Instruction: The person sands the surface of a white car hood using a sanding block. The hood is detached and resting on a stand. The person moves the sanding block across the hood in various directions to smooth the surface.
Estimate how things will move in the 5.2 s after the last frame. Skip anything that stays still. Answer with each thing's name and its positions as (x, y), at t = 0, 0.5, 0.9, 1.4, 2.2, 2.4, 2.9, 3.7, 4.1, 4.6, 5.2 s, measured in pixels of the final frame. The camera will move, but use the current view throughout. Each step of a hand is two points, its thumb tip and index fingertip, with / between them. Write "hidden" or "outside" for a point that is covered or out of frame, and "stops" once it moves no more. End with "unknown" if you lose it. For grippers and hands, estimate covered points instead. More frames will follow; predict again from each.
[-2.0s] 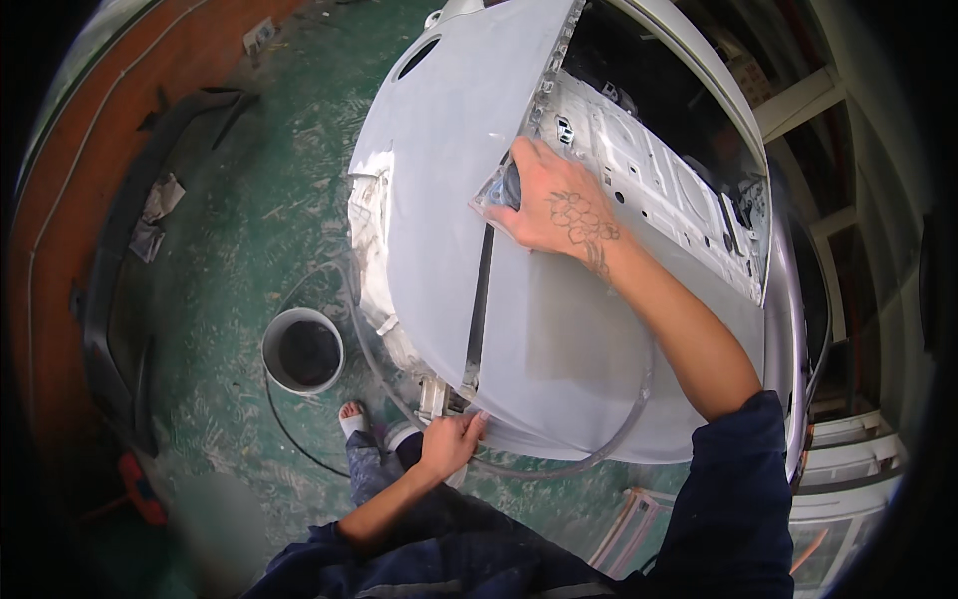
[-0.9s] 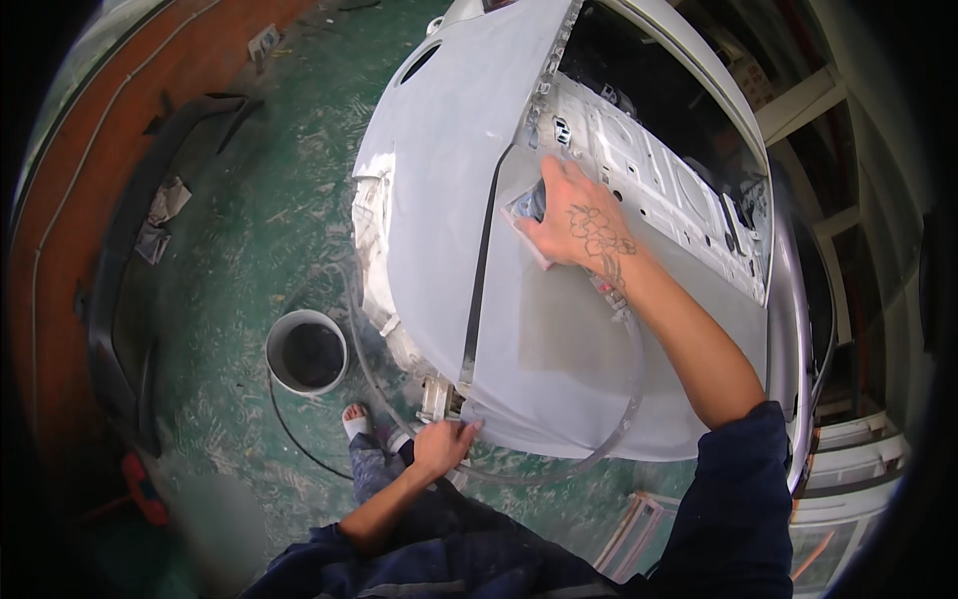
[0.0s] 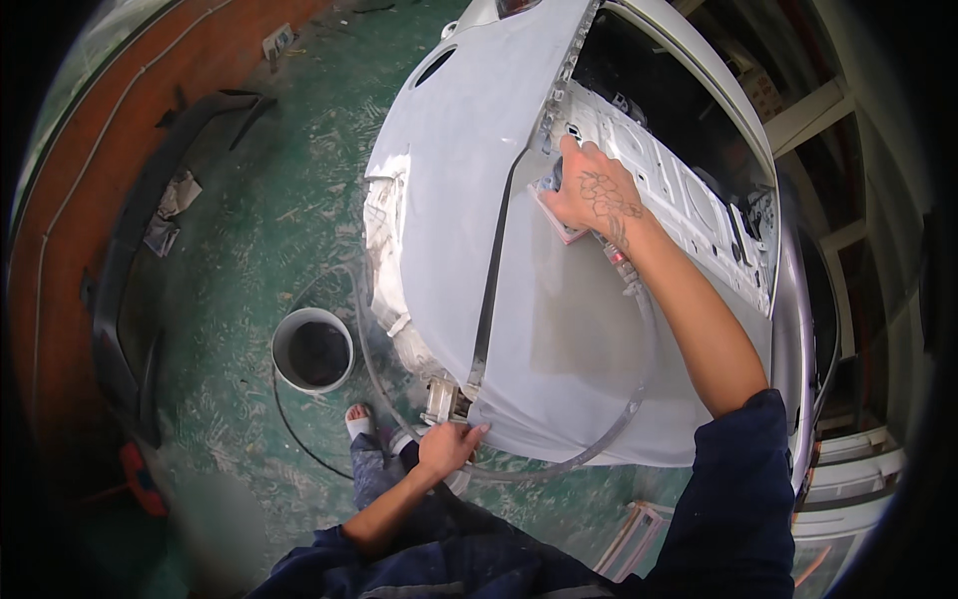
blue pneumatic block sander: (557, 195) (517, 254) (517, 267) (499, 273) (497, 277) (511, 313) (527, 313) (541, 292) (546, 279) (496, 257) (476, 272)
gray air hose: (516, 476) (506, 475) (506, 481) (498, 482) (501, 486) (512, 498) (531, 505) (539, 509) (538, 503) (536, 491) (533, 492)
gray primed car hood panel: (629, 332) (624, 314) stops
left hand: (486, 426)/(471, 448) (477, 414)/(463, 445) (479, 419)/(459, 441) (489, 461)/(462, 472) (496, 475)/(476, 481) (505, 485)/(484, 489) (523, 503)/(502, 504) (532, 499)/(511, 504) (531, 490)/(510, 495) stops
right hand: (552, 199)/(573, 162) (520, 278)/(540, 237) (520, 297)/(539, 257) (504, 295)/(524, 258) (502, 309)/(522, 268) (519, 330)/(535, 291) (536, 335)/(546, 294) (552, 309)/(562, 267) (553, 297)/(565, 257) (502, 276)/(516, 236) (484, 300)/(492, 259)

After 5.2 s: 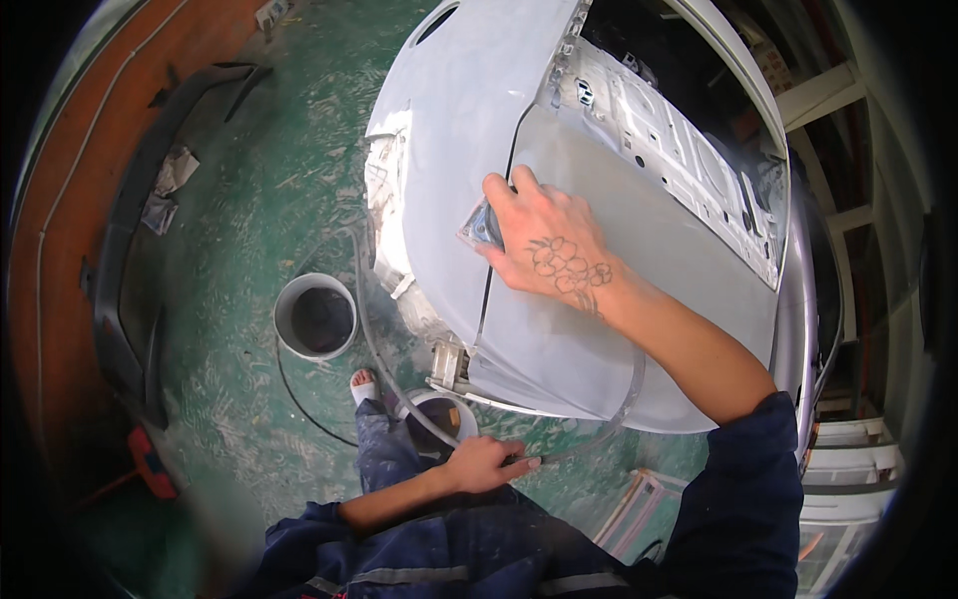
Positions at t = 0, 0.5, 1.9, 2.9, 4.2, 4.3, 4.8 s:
blue pneumatic block sander: (484, 226) (478, 217) (530, 275) (694, 377) (630, 367) (597, 359) (636, 368)
gray air hose: (542, 460) (538, 459) (421, 447) (554, 525) (464, 490) (462, 489) (468, 498)
left hand: (534, 462)/(513, 462) (530, 461)/(511, 461) (252, 371)/(245, 369) (383, 480)/(377, 467) (419, 473)/(408, 456) (423, 472)/(412, 457) (438, 488)/(428, 472)
right hand: (492, 256)/(500, 213) (478, 252)/(495, 207) (534, 295)/(548, 258) (696, 379)/(714, 365) (621, 381)/(651, 366) (589, 376)/(621, 359) (629, 380)/(658, 371)

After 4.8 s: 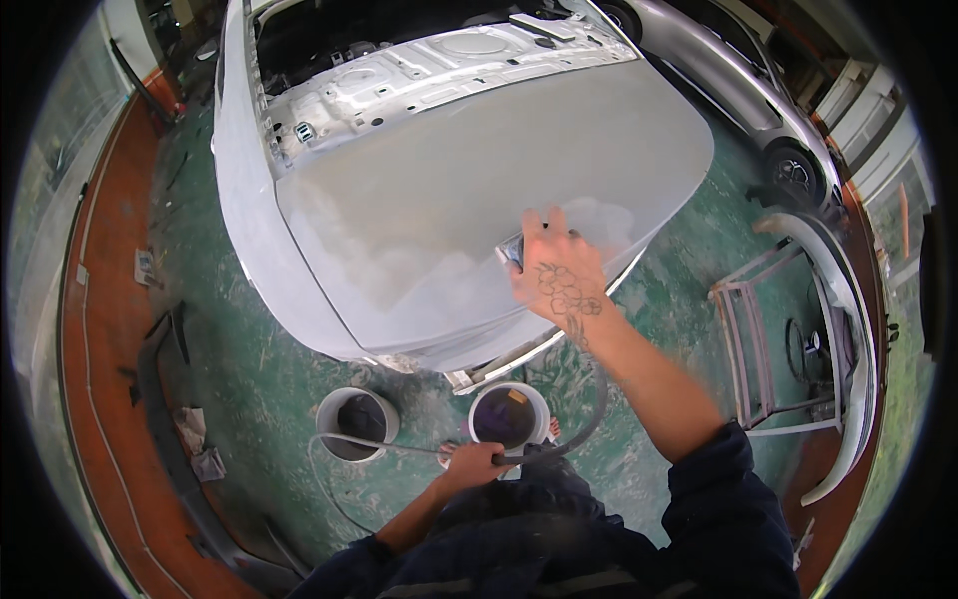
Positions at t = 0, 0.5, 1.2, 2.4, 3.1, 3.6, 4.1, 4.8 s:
blue pneumatic block sander: (513, 253) (496, 249) (480, 239) (421, 284) (478, 250) (540, 226) (562, 213) (606, 237)
gray air hose: (512, 460) (520, 454) (512, 456) (519, 473) (514, 460) (520, 458) (633, 390) (699, 325)
left hand: (514, 466)/(497, 461) (524, 462)/(503, 458) (525, 465)/(505, 464) (535, 475)/(514, 475) (531, 466)/(509, 466) (513, 473)/(495, 468) (611, 422)/(592, 431) (696, 347)/(677, 352)
right hand: (520, 267)/(535, 236) (502, 263)/(515, 224) (480, 259)/(492, 221) (435, 304)/(433, 272) (479, 251)/(492, 216) (537, 241)/(545, 201) (572, 221)/(566, 192) (619, 249)/(603, 223)

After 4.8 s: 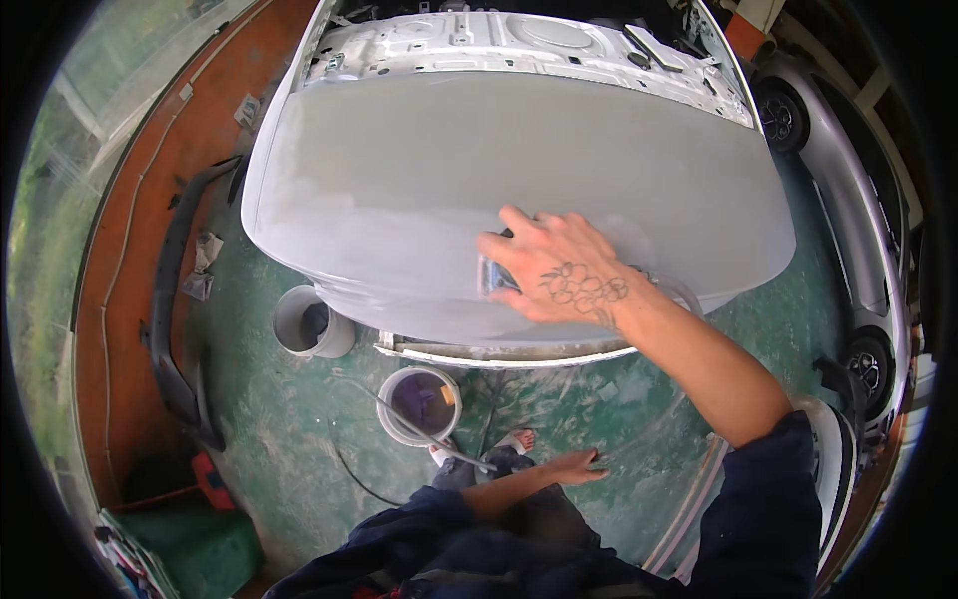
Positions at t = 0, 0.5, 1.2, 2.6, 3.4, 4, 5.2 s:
blue pneumatic block sander: (497, 273) (615, 262) (608, 240) (712, 247) (657, 263) (725, 219) (573, 213)
gray air hose: (599, 457) (545, 447) (577, 449) (671, 407) (658, 421) (671, 392) (625, 407)
left hand: (609, 477)/(594, 466) (372, 331)/(372, 323) (380, 211)/(360, 185) (358, 216)/(337, 194) (359, 218)/(338, 196) (368, 222)/(349, 199) (369, 236)/(344, 212)
right hand: (507, 296)/(504, 256) (612, 278)/(626, 239) (610, 250)/(627, 227) (713, 260)/(730, 240) (663, 276)/(682, 249) (721, 221)/(740, 207) (589, 236)/(595, 202)

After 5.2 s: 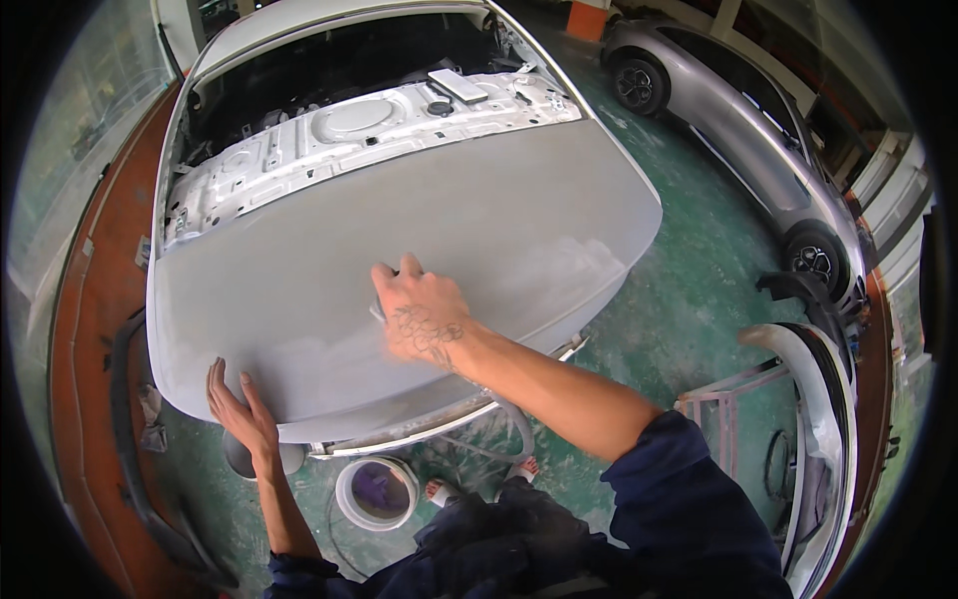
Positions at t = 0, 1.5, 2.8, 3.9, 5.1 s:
blue pneumatic block sander: (383, 305) (549, 208) (373, 203) (312, 208) (286, 202)
gray air hose: (501, 457) (535, 444) (579, 366) (508, 390) (481, 417)
left hand: (240, 380)/(217, 366) (537, 462)/(520, 467) (594, 378)/(583, 398) (504, 390)/(519, 387) (463, 391)/(478, 387)
right hand: (405, 320)/(401, 287) (541, 202)/(549, 178) (373, 205)/(366, 178) (303, 210)/(299, 181) (273, 192)/(264, 178)

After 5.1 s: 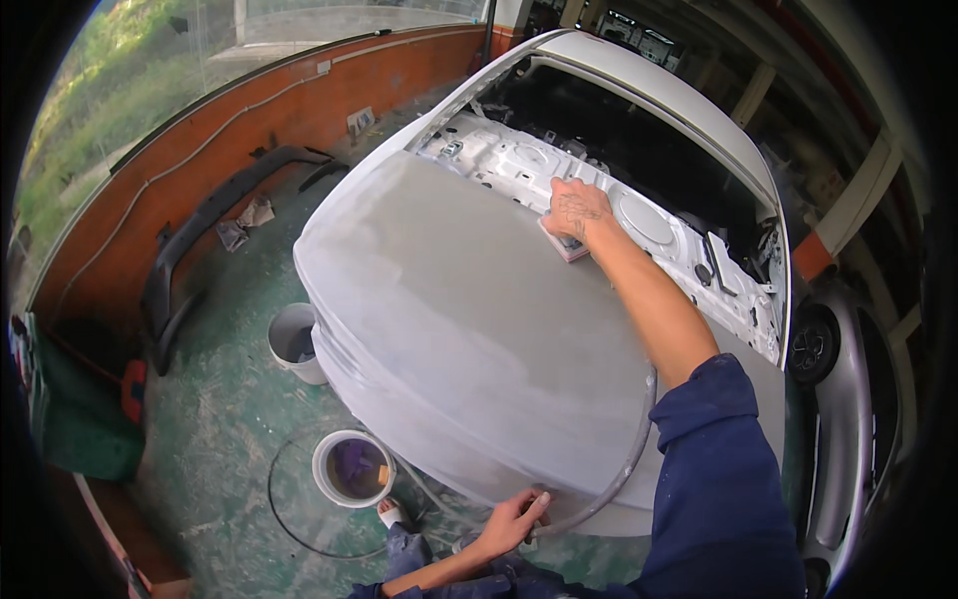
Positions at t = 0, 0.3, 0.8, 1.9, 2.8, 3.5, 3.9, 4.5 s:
blue pneumatic block sander: (561, 237) (524, 218) (517, 207) (459, 179) (438, 186) (362, 258) (416, 272) (429, 282)
gray air hose: (546, 530) (529, 537) (509, 526) (478, 517) (484, 518) (511, 533) (532, 556) (539, 558)
left hand: (547, 499)/(553, 503) (535, 495)/(541, 503) (512, 490)/(515, 502) (488, 499)/(493, 513) (488, 523)/(501, 519) (515, 533)/(522, 533) (519, 554)/(536, 548) (531, 555)/(531, 557)
right hand: (562, 220)/(561, 199) (518, 204)/(526, 183) (504, 194)/(517, 173) (441, 172)/(452, 151) (418, 179)/(428, 156) (357, 261)/(359, 232) (413, 285)/(421, 251) (423, 302)/(440, 265)

